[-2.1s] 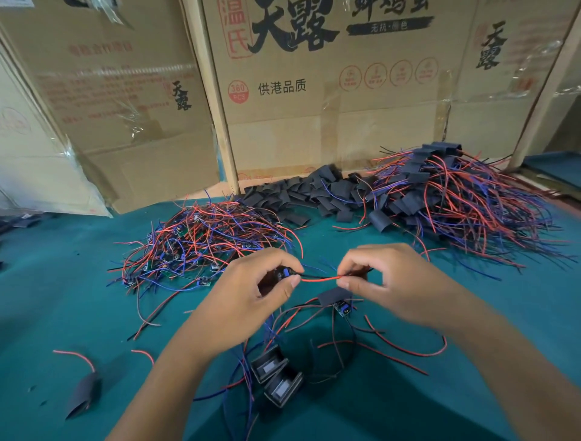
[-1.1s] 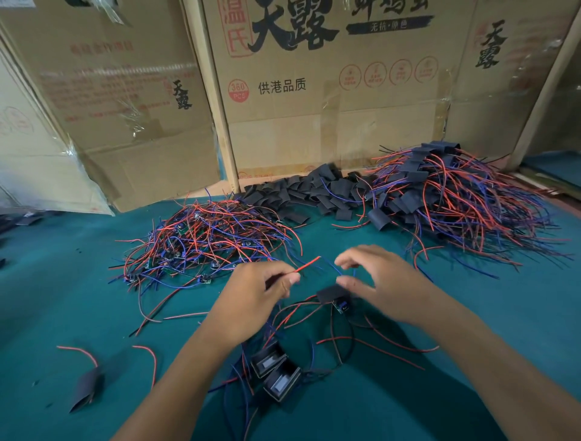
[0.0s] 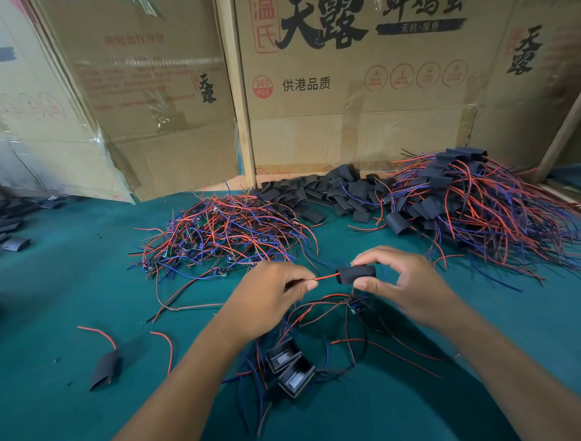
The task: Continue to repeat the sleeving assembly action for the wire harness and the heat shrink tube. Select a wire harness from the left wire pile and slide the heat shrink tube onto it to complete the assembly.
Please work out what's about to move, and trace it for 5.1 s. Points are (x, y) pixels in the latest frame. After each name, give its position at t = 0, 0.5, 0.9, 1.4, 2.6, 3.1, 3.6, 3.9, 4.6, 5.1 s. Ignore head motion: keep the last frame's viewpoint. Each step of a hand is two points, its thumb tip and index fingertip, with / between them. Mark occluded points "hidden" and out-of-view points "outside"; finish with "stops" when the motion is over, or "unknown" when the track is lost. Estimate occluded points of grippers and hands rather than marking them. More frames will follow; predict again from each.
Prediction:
wire harness with small circuit board: (298, 282) (266, 297) (267, 294) (290, 282) (315, 278) (318, 279) (325, 279) (325, 278) (332, 277) (383, 209)
black heat shrink tube: (356, 274) (332, 293) (327, 294) (336, 286) (339, 277) (340, 278) (341, 276) (341, 275) (345, 278) (399, 208)
left hand: (316, 281)/(303, 293) (271, 308)/(266, 289) (265, 298)/(265, 284) (298, 284)/(293, 280) (315, 282)/(314, 279) (315, 288)/(316, 279) (315, 285)/(323, 283) (314, 283)/(321, 282) (325, 281)/(332, 274) (301, 260)/(301, 247)
right hand: (355, 282)/(353, 269) (325, 301)/(332, 289) (323, 302)/(329, 289) (329, 293)/(340, 278) (335, 283)/(342, 269) (334, 285)/(341, 271) (335, 284)/(341, 268) (335, 284)/(342, 268) (337, 287)/(334, 273) (391, 214)/(387, 208)

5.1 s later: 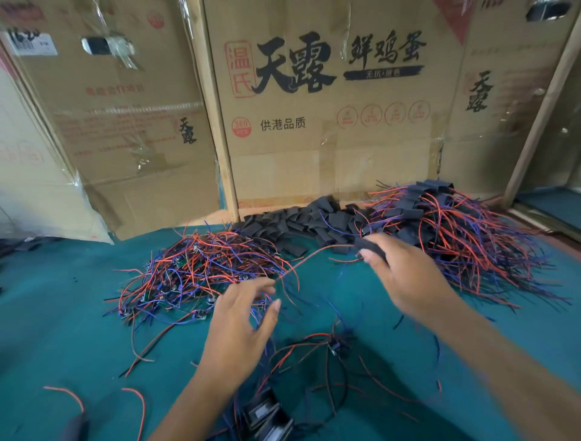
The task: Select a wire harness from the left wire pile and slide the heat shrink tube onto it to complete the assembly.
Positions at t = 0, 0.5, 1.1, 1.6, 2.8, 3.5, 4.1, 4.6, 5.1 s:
wire harness with small circuit board: (356, 246) (412, 191) hidden hidden hidden hidden hidden hidden hidden
black heat shrink tube: (369, 247) (416, 189) hidden hidden hidden hidden hidden hidden hidden
wire harness with small circuit board: hidden hidden hidden (245, 291) (244, 228) (243, 278) (224, 270) (219, 268) (216, 265)
black heat shrink tube: hidden hidden hidden hidden hidden hidden hidden (305, 228) (320, 304)
left hand: (278, 302)/(277, 289) (263, 297)/(266, 285) (174, 286)/(178, 280) (159, 294)/(163, 287) (144, 294)/(150, 292) (239, 275)/(252, 274) (220, 270)/(236, 263) (214, 268)/(231, 259) (205, 265)/(223, 255)
right hand: (364, 252)/(360, 245) (434, 190)/(423, 188) (258, 270)/(261, 277) (240, 286)/(244, 287) (245, 232)/(250, 232) (254, 286)/(245, 276) (280, 251)/(302, 246) (287, 238)/(301, 238) (311, 318)/(309, 294)

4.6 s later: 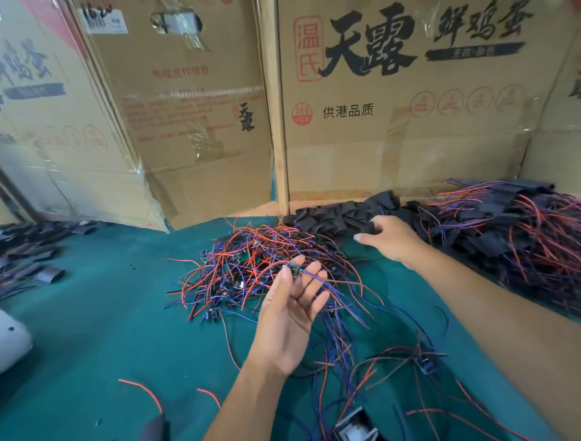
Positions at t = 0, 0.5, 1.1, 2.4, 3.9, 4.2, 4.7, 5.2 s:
wire harness with small circuit board: (295, 270) (291, 267) (301, 270) (320, 270) (313, 313) (312, 318) (313, 321) (316, 324)
black heat shrink tube: (374, 228) (405, 316) (396, 320) (407, 309) (414, 336) (413, 343) (415, 329) (398, 337)
left hand: (291, 270)/(307, 260) (280, 266)/(299, 257) (294, 269)/(310, 259) (311, 271)/(326, 260) (279, 289)/(282, 304) (394, 340)/(388, 340) (381, 323)/(377, 341) (388, 333)/(384, 349)
right hand: (353, 238)/(368, 239) (395, 331)/(389, 304) (386, 332)/(377, 291) (372, 318)/(384, 291) (396, 330)/(409, 349) (392, 338)/(405, 354) (384, 351)/(389, 288) (377, 345)/(374, 292)

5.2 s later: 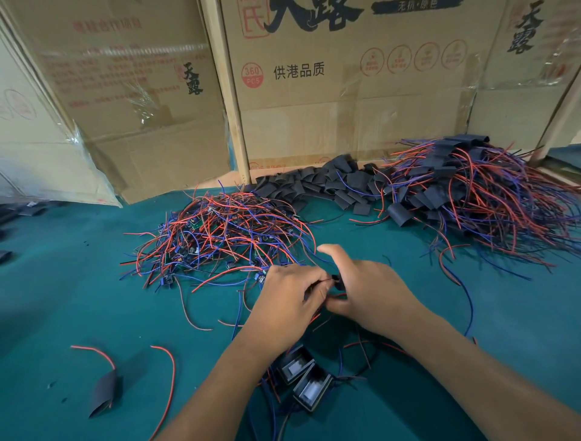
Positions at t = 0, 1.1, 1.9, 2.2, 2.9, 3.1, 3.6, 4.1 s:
wire harness with small circuit board: (261, 276) (269, 280) (320, 288) (321, 286) (320, 284) (320, 286) (317, 285) (309, 278)
black heat shrink tube: (339, 282) (341, 283) (338, 287) (337, 285) (339, 280) (338, 283) (337, 282) (328, 276)
left hand: (329, 278)/(324, 293) (281, 278)/(284, 272) (318, 292)/(316, 282) (320, 289)/(315, 285) (322, 285)/(319, 279) (329, 285)/(324, 283) (327, 287)/(323, 285) (316, 278)/(315, 282)
right hand: (320, 291)/(318, 244) (322, 290)/(319, 242) (313, 302)/(305, 259) (314, 299)/(306, 255) (313, 292)/(304, 249) (311, 295)/(304, 252) (315, 305)/(305, 258) (322, 282)/(307, 253)

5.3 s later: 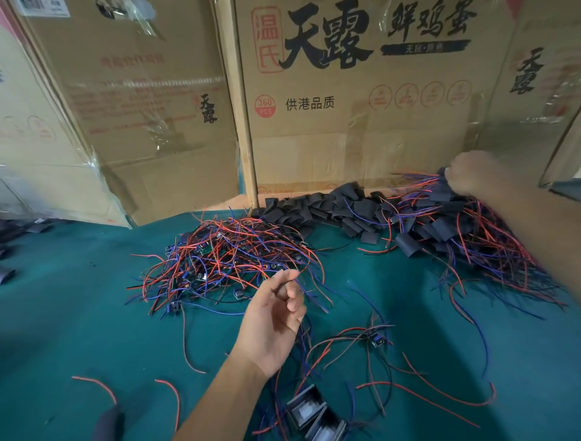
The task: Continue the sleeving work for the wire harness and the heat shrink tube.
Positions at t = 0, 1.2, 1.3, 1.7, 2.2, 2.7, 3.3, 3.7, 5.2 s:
wire harness with small circuit board: hidden (222, 281) (224, 267) (328, 190) (335, 319) (327, 318) (326, 317) (312, 306) (289, 298)
black heat shrink tube: hidden hidden hidden hidden hidden (303, 226) (350, 207) (418, 270) (377, 339)
left hand: (289, 275)/(300, 275) (327, 310)/(327, 310) (319, 313)/(326, 315) (332, 303)/(343, 310) (344, 302)/(358, 298) (342, 307)/(345, 297) (338, 309)/(344, 296) (322, 298)/(330, 281) (298, 286)/(308, 271)
right hand: (454, 169)/(465, 175) (229, 280)/(231, 279) (225, 263)/(236, 260) (325, 180)/(327, 171) (336, 212)/(332, 217) (310, 230)/(313, 233) (338, 216)/(342, 203) (422, 262)/(407, 267) (365, 370)/(359, 342)

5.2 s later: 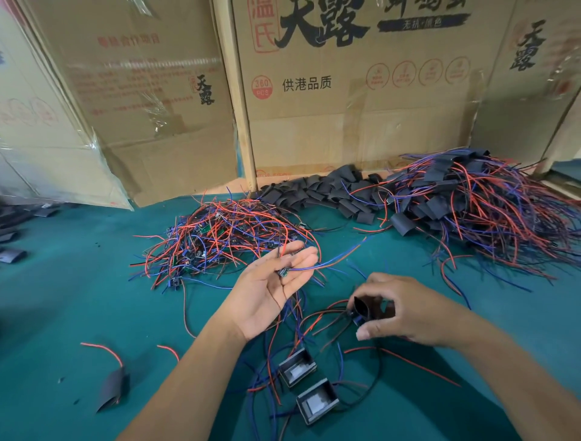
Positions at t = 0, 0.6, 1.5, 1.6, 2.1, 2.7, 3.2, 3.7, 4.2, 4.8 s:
wire harness with small circuit board: (283, 270) (291, 282) (290, 282) (291, 282) (289, 283) (294, 286) (322, 282) (331, 279) (340, 282) (343, 282)
black heat shrink tube: (367, 307) (404, 274) (402, 280) (401, 281) (400, 284) (393, 285) (364, 286) (348, 290) (360, 287) (360, 288)
left hand: (292, 258)/(302, 245) (302, 269)/(320, 258) (303, 270)/(318, 258) (304, 271)/(318, 259) (301, 273)/(315, 262) (308, 275)/(319, 266) (322, 262)/(335, 254) (325, 266)/(343, 256) (343, 282)/(337, 286) (343, 282)/(345, 288)
right hand: (354, 334)/(350, 310) (391, 296)/(382, 265) (390, 301)/(378, 269) (388, 302)/(377, 269) (389, 307)/(376, 274) (378, 306)/(368, 274) (341, 303)/(354, 278) (323, 300)/(339, 282) (336, 297)/(347, 274) (337, 296)/(345, 271)

